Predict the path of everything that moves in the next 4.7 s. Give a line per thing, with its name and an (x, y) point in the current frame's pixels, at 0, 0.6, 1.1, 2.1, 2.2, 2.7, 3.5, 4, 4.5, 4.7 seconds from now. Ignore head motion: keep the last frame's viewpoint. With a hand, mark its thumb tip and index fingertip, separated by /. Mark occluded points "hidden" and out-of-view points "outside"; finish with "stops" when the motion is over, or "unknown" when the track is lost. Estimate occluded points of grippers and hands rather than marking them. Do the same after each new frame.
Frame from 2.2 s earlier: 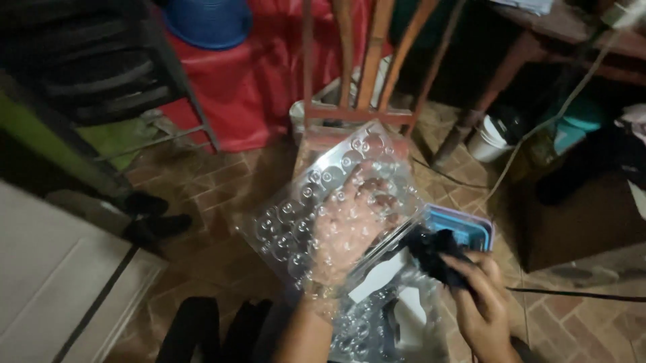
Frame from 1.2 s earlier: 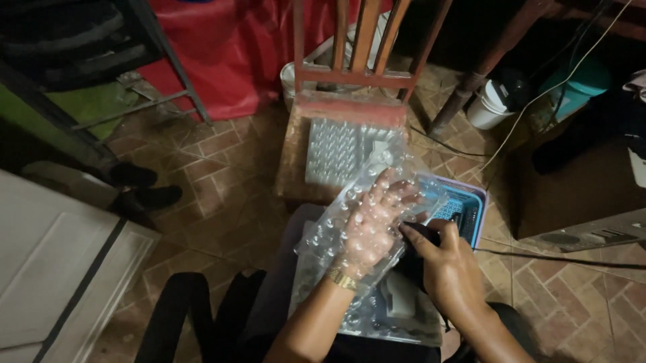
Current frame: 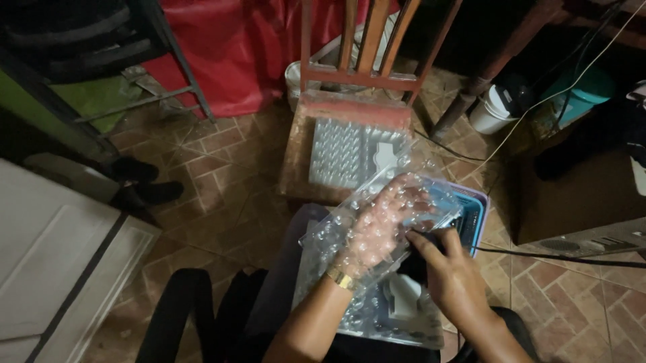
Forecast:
clear dimpled plastic tray: (382, 222) (376, 220) (394, 232) (396, 230) (396, 230) (404, 243) (408, 246) (403, 239) (384, 213) (368, 207)
black cloth: (420, 257) (415, 261) (428, 254) (431, 250) (425, 252) (437, 247) (441, 249) (453, 253) (459, 256) (417, 263)
left hand: (376, 203)/(409, 175) (372, 208)/(404, 177) (387, 218)/(430, 192) (403, 211)/(431, 191) (398, 213)/(429, 191) (415, 219)/(443, 203) (416, 225)/(446, 207) (418, 220)/(445, 204) (392, 188)/(424, 168) (374, 182)/(401, 158)
right hand: (435, 260)/(410, 231) (439, 262)/(407, 242) (423, 256)/(412, 236) (441, 252)/(419, 236) (437, 257)/(413, 240) (426, 251)/(420, 235) (431, 241)/(437, 229) (463, 247)/(444, 232) (470, 250)/(466, 229) (426, 271)/(405, 249)

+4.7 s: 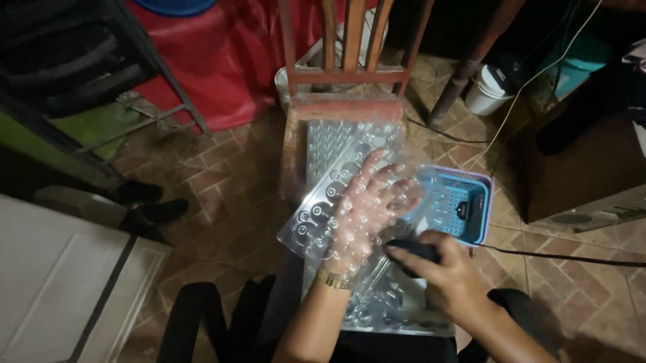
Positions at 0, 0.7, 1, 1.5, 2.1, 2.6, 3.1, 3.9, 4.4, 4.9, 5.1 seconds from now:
clear dimpled plastic tray: (358, 205) (375, 217) (375, 214) (389, 227) (388, 233) (404, 241) (405, 246) (407, 244) (411, 246) (422, 253) (420, 252)
black cloth: (416, 254) (409, 256) (405, 253) (408, 248) (417, 248) (429, 246) (432, 246) (430, 242) (443, 233) (441, 232) (436, 232)
left hand: (361, 179)/(386, 152) (377, 195)/(399, 171) (380, 196)/(399, 173) (402, 200)/(420, 183) (398, 201)/(417, 187) (422, 212)/(443, 195) (406, 219)/(434, 198) (391, 206)/(436, 192) (387, 202)/(441, 198) (402, 209)/(441, 215) (402, 209)/(436, 218)
right hand: (425, 261)/(401, 241) (429, 269)/(387, 243) (427, 272)/(385, 251) (415, 259)/(392, 240) (414, 261)/(401, 250) (429, 252)/(429, 242) (416, 275)/(416, 245) (407, 261)/(416, 244) (446, 241)/(433, 231) (424, 260)/(429, 236) (423, 260)/(423, 238)

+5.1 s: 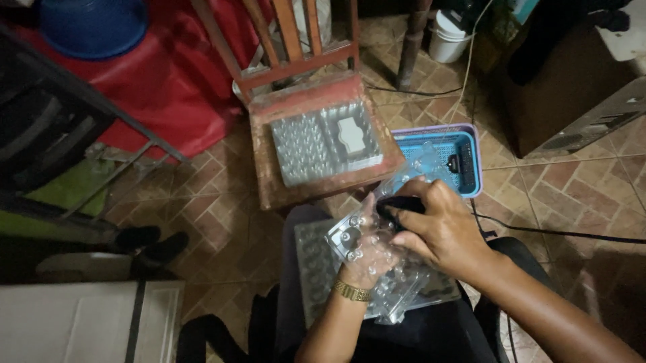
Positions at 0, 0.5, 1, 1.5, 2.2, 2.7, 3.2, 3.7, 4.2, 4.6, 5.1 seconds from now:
clear dimpled plastic tray: (394, 232) (391, 233) (401, 233) (402, 235) (392, 222) (395, 211) (397, 197) (389, 198) (388, 195) (386, 194) (367, 188)
black cloth: (401, 209) (403, 219) (396, 222) (394, 227) (392, 231) (393, 225) (404, 207) (392, 228) (391, 221) (392, 220) (386, 227)
left hand: (366, 194)/(401, 194) (367, 190)/(411, 169) (372, 188)/(415, 177) (375, 190)/(414, 183) (371, 186)/(407, 191) (363, 177)/(399, 185) (366, 187)/(397, 195) (357, 184)/(389, 174) (332, 188)/(381, 176) (315, 201)/(374, 174) (299, 193)/(361, 161)
right hand: (393, 241)/(391, 218) (404, 237)/(391, 218) (383, 264)/(382, 229) (393, 242)/(398, 237) (383, 268)/(381, 236) (380, 247)/(372, 220) (404, 218)/(386, 203) (381, 257)/(377, 225) (378, 250)/(370, 214) (377, 245)/(376, 224) (375, 245)/(371, 227)

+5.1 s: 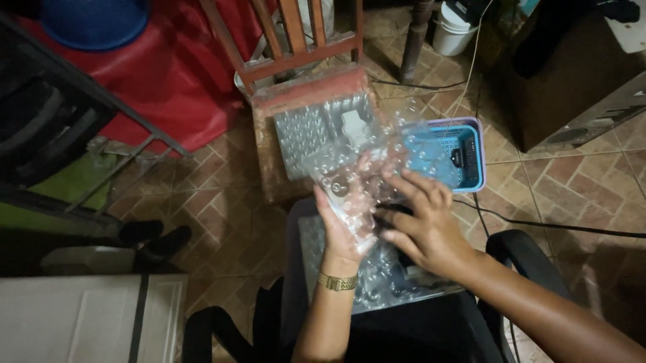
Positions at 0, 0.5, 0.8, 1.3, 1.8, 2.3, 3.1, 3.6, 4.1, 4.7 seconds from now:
clear dimpled plastic tray: (376, 177) (373, 180) (375, 178) (384, 172) (365, 178) (266, 179) (322, 190) (338, 171) (353, 185) (349, 189)
black cloth: (394, 217) (389, 222) (390, 220) (401, 230) (425, 235) (425, 209) (387, 239) (430, 273) (377, 261) (379, 229)
left hand: (307, 182)/(369, 150) (307, 183)/(367, 146) (301, 180)/(369, 145) (319, 194)/(366, 157) (293, 184)/(316, 157) (223, 226)/(210, 186) (280, 213)/(283, 160) (288, 189)/(307, 135) (304, 197)/(319, 152) (294, 211)/(318, 157)
right hand: (382, 234)/(378, 217) (378, 240)/(373, 219) (377, 238)/(373, 220) (385, 228)/(378, 222) (420, 204)/(418, 197) (449, 159)/(446, 164) (406, 307)/(409, 281) (495, 288)/(472, 291) (388, 232)/(395, 242) (396, 211)/(392, 192)

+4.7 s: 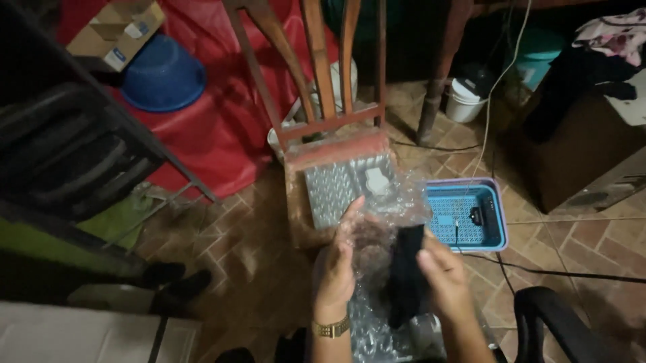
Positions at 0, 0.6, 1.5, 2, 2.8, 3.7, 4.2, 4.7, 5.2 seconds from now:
clear dimpled plastic tray: (386, 230) (397, 234) (406, 238) (388, 228) (415, 226) (382, 223) (370, 227) (357, 224) (379, 228)
black cloth: (408, 274) (396, 253) (396, 255) (409, 268) (403, 265) (425, 287) (422, 299) (432, 308) (422, 299)
left hand: (340, 246)/(357, 203) (366, 256)/(382, 210) (363, 258)/(384, 216) (333, 246)/(357, 201) (356, 238)/(382, 206) (331, 227)/(356, 202) (314, 227)/(336, 200) (302, 228)/(321, 201) (325, 229)/(349, 202)
right hand: (423, 257)/(418, 239) (381, 270)/(377, 240) (382, 263)/(384, 255) (416, 259)/(413, 263) (382, 273)/(376, 250) (446, 252)/(436, 247) (443, 271)/(438, 271) (455, 322)/(469, 311) (436, 291)/(425, 282)

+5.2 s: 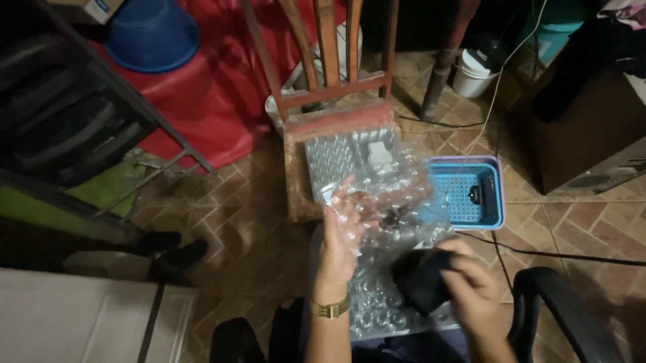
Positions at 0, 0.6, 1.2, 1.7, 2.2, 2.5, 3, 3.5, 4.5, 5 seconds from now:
clear dimpled plastic tray: (384, 207) (402, 209) (415, 210) (417, 211) (399, 210) (402, 213) (398, 213) (398, 212) (383, 202) (378, 205)
black cloth: (424, 279) (385, 249) (405, 257) (410, 260) (408, 266) (409, 266) (406, 268) (410, 265) stops
left hand: (326, 206)/(352, 178) (350, 223)/(354, 192) (355, 216)/(378, 185) (359, 220)/(380, 186) (343, 217)/(366, 182) (343, 218)/(368, 184) (337, 220)/(365, 184) (335, 217)/(363, 179) (346, 210)/(349, 179) (335, 213)/(336, 177)
right hand: (440, 272)/(428, 263) (386, 242)/(382, 235) (371, 254)/(375, 232) (378, 254)/(378, 245) (375, 268)/(368, 253) (376, 271)/(373, 251) (369, 272)/(371, 256) (383, 254)/(380, 248) (370, 268)/(368, 258) (366, 279)/(362, 262)

